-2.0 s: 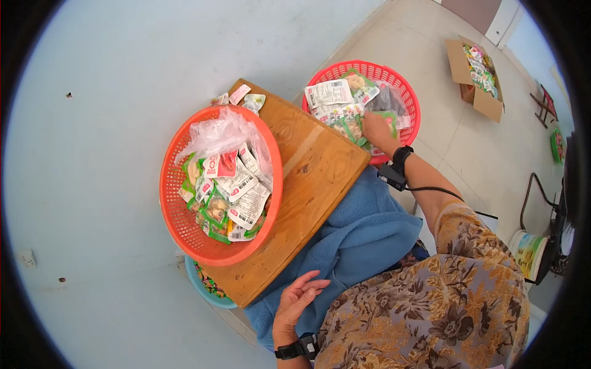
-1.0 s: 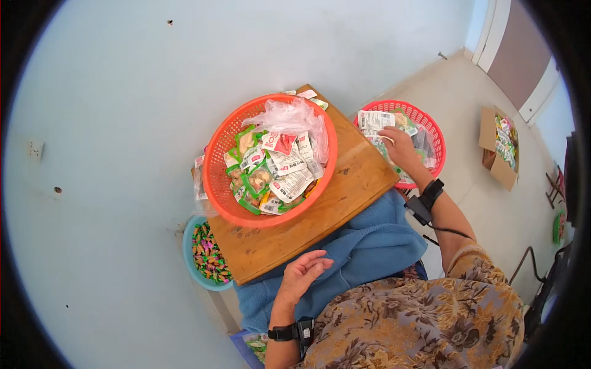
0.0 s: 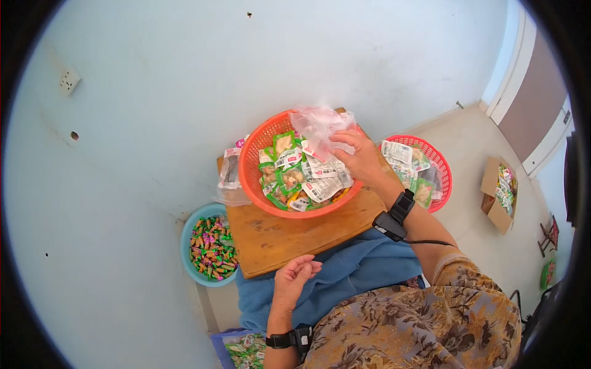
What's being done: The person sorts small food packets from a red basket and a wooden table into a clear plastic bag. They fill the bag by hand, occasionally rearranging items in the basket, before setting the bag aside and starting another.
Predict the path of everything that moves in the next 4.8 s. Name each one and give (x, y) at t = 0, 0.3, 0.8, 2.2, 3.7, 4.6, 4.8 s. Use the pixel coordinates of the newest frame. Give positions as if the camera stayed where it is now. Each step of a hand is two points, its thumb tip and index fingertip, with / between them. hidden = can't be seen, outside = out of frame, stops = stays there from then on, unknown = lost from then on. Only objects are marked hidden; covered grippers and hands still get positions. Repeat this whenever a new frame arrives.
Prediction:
clear zip bag: (321, 129) (314, 199) (306, 238) (299, 254) (323, 270) (244, 254) (268, 239)
left hand: (310, 265)/(314, 256) (297, 246)/(288, 230) (272, 249)/(279, 243) (252, 264)/(261, 265) (282, 279)/(290, 277) (227, 283)/(229, 280) (281, 263)/(280, 258)
right hand: (333, 153)/(333, 137) (331, 182)/(325, 165) (334, 246)/(317, 221) (344, 238)/(344, 239) (347, 224)/(347, 232) (321, 237)/(320, 234) (308, 256)/(299, 253)

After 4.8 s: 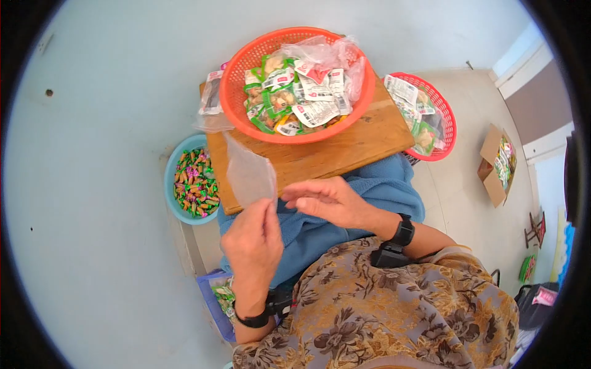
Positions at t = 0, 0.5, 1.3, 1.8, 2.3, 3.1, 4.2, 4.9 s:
clear zip bag: (250, 175) (268, 188) (267, 189) (264, 187) (258, 188) (257, 183) (242, 182) (237, 184)
left hand: (264, 210)/(263, 204) (294, 200)/(293, 198) (308, 206)/(298, 204) (292, 207)/(289, 206) (268, 199)/(262, 193) (273, 191)/(269, 188) (254, 188)/(251, 186) (254, 188)/(251, 185)
right hand: (299, 200)/(287, 194) (300, 192)/(295, 203) (297, 192)/(294, 204) (296, 195)/(295, 203) (296, 192)/(302, 194) (321, 152)/(324, 142) (346, 133)/(347, 119) (319, 103)/(310, 90)

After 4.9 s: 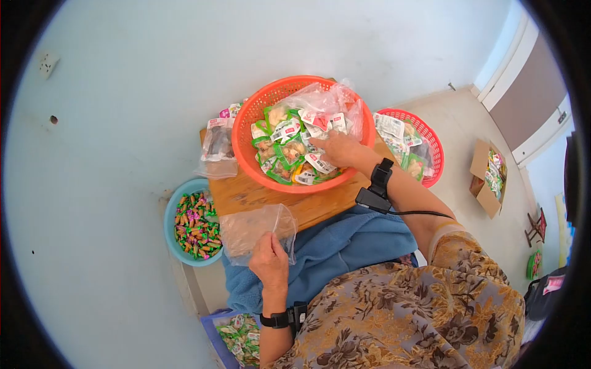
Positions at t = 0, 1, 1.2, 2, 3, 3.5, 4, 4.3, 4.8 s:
clear zip bag: (257, 232) (261, 228) (263, 225) (263, 227) (270, 220) (268, 207) stops
pink and white snack packet: (319, 140) (328, 157) (327, 173) (314, 226) (306, 226) (270, 215) (260, 222) (255, 222) (255, 223)
left hand: (273, 235)/(270, 234) (275, 230)/(273, 229) (279, 228)/(276, 227) (293, 238)/(294, 234) (297, 228)/(296, 220) (295, 220)/(293, 212) (296, 227)/(295, 218) (295, 228)/(296, 217) (293, 227)/(290, 217)
right hand: (324, 153)/(314, 140) (343, 165)/(349, 153) (341, 187)/(337, 164) (311, 227)/(304, 221) (321, 230)/(317, 220) (287, 217)/(279, 211) (283, 217)/(278, 218) (280, 219)/(275, 220) (309, 225)/(307, 222)

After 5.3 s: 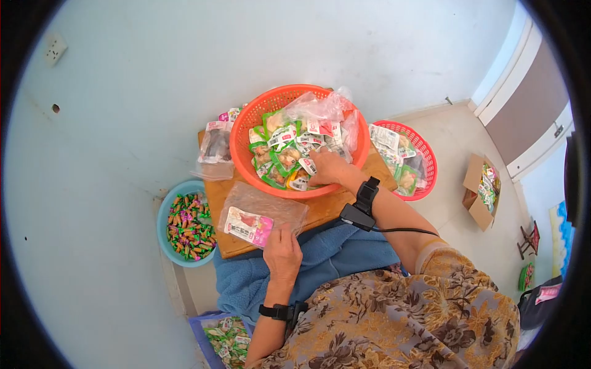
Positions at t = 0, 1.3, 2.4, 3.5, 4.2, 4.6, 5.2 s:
pink and white snack packet: (312, 163) (317, 244) (310, 233) (301, 238) (270, 211) (270, 211) (267, 205)
left hand: (291, 235)/(288, 223) (296, 231)/(292, 234) (281, 231)/(286, 233) (295, 245)/(297, 232) (293, 248)/(297, 231) (292, 245)/(288, 239) (293, 248)/(292, 248)
right hand: (312, 178)/(315, 158) (311, 234)/(305, 223) (332, 231)/(324, 230) (317, 230)/(308, 225) (281, 209)/(274, 199) (284, 217)/(283, 206) (285, 214)/(283, 211)

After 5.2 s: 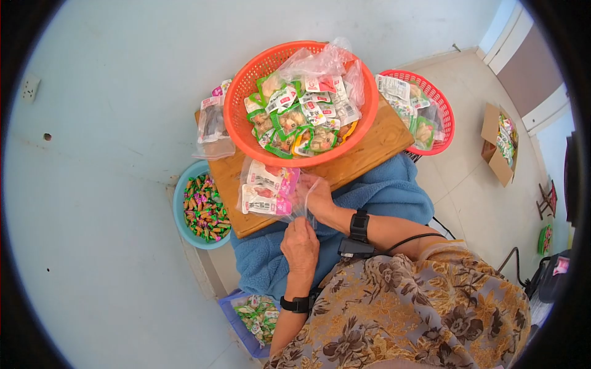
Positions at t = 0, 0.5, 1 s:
right hand: (294, 184)/(292, 182) (310, 194)/(304, 191) (336, 102)/(333, 97)

